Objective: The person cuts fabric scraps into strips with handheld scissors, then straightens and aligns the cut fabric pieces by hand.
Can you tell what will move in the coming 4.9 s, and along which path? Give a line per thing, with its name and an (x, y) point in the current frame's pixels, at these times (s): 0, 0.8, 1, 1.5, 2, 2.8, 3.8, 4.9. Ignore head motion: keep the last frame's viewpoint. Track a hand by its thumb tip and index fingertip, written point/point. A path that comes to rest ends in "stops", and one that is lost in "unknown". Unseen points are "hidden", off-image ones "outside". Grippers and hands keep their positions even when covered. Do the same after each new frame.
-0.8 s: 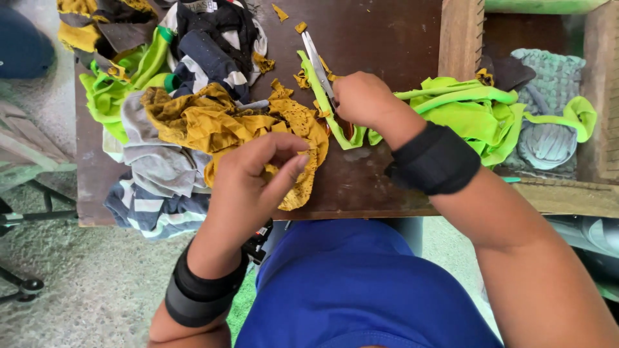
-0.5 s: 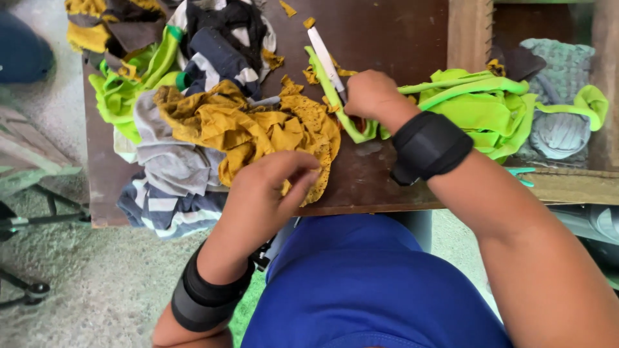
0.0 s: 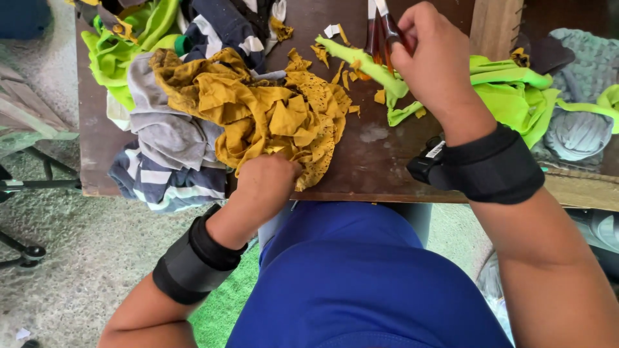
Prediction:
scissors with amber handles: (380, 17) (414, 6) outside (406, 10) outside (375, 42) (311, 58) (329, 3)
small mustard yellow fabric piece: (317, 130) (339, 107) (334, 113) (343, 87) (341, 100) (351, 57) (239, 54) (282, 53)
left hand: (285, 178)/(288, 176) (335, 94)/(334, 72) (328, 82)/(341, 60) (350, 90)/(360, 41) (353, 92)/(343, 88) (332, 62)/(354, 27) (218, 102)/(130, 8) (294, 80)/(287, 33)
right hand: (393, 51)/(404, 31) (418, 26)/outside (437, 36)/outside (397, 76)/(403, 13) (408, 44)/outside (374, 98)/(369, 42) (326, 140)/(304, 81) (312, 70)/(314, 7)

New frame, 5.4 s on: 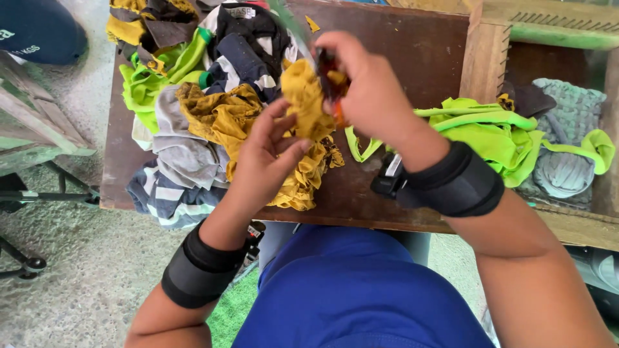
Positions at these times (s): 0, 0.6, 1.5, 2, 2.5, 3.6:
scissors with amber handles: (317, 63) (377, 36) (341, 124) (320, 103) (297, 40) (310, 12)
small mustard yellow fabric piece: (308, 97) (341, 86) (311, 103) stops
large mustard yellow fabric scrap: (230, 121) (230, 121) (230, 121) (230, 121) (261, 126) (232, 121)
left hand: (303, 142)/(292, 102) (312, 191)/(314, 174) (339, 199)/(344, 185) (324, 158)/(328, 145) (242, 88)/(246, 86) (292, 41)/(298, 42)
right hand: (319, 95)/(317, 50) (364, 70)/(382, 24) (342, 166)/(332, 131) (325, 147)/(318, 111) (300, 77)/(300, 45) (308, 47)/outside

